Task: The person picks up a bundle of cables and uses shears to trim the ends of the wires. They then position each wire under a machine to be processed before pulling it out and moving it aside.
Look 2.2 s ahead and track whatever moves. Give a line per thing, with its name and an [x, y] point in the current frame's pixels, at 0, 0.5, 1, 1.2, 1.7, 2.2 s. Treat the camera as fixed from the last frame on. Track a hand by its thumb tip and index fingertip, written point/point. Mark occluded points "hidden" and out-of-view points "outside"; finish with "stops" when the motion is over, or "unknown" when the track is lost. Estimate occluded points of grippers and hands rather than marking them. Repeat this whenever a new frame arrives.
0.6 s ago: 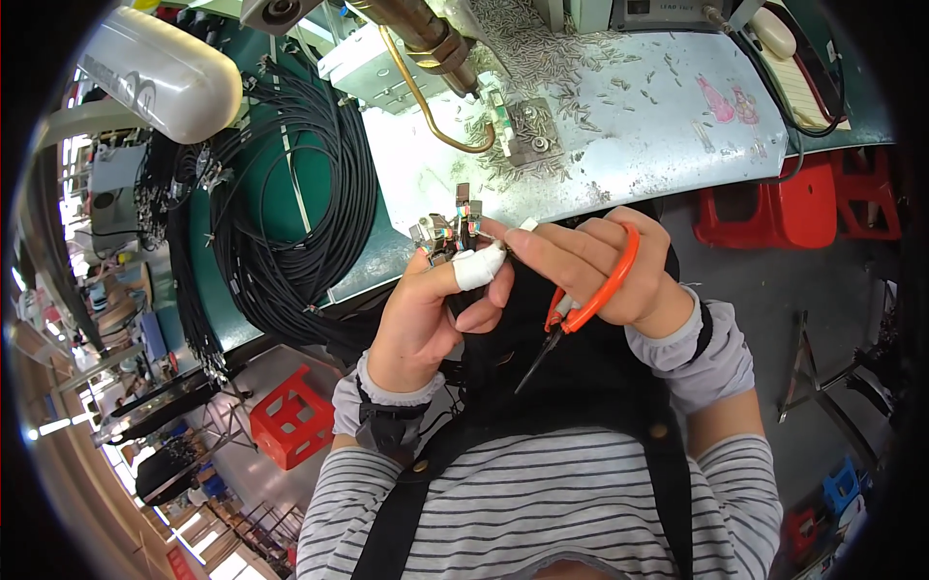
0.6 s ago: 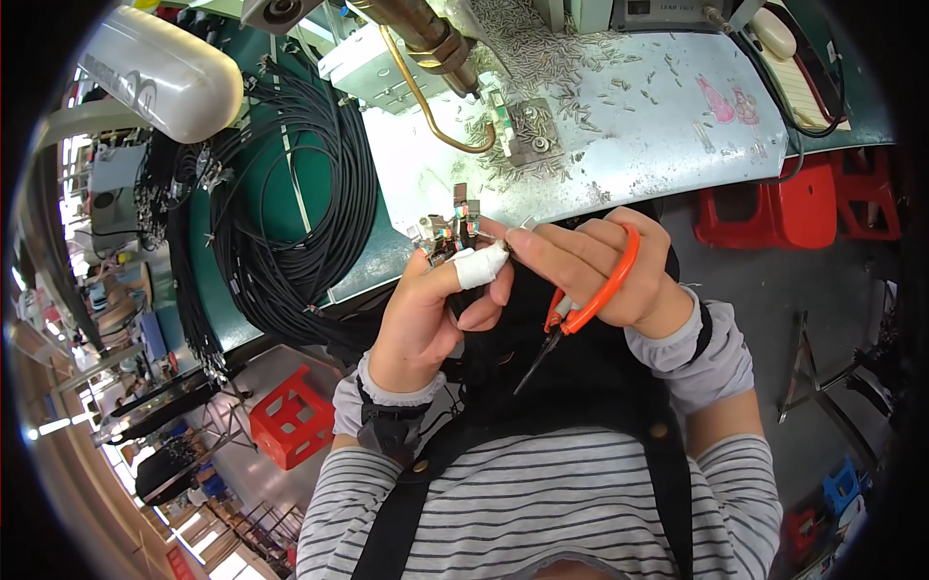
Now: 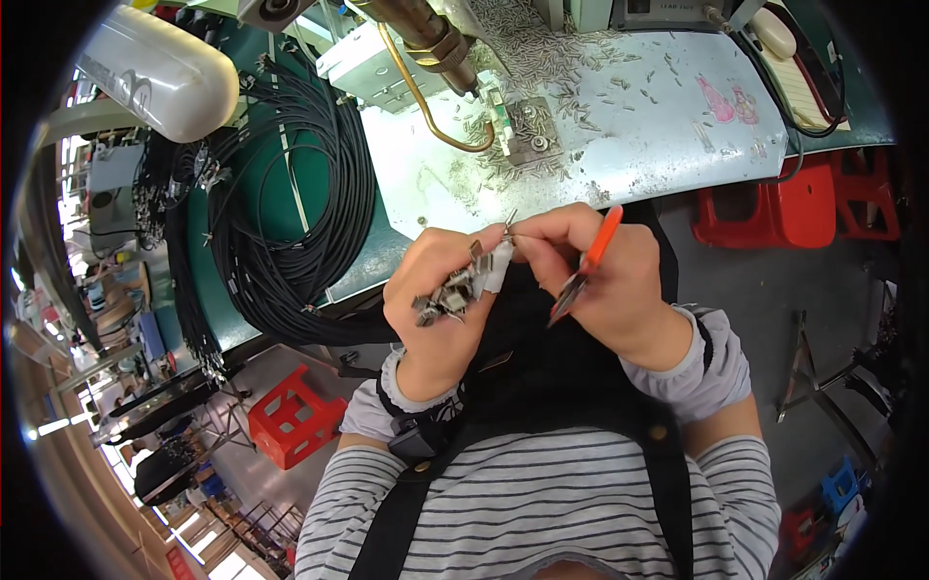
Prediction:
bundle of black cables with metal connectors: [454, 291] [449, 278] [425, 266] [425, 253] [425, 136] [421, 147]
orange-handled shears: [585, 268] [582, 268] [551, 271] [541, 270] [546, 106] [531, 104]
left hand: [494, 260]/[484, 230] [504, 264]/[484, 232] [486, 267]/[473, 240] [480, 248]/[470, 226] [467, 134]/[468, 128] [468, 137]/[463, 128]
right hand: [527, 248]/[530, 234] [529, 249]/[535, 237] [519, 292]/[557, 269] [512, 276]/[551, 272] [518, 113]/[529, 127] [510, 116]/[510, 128]

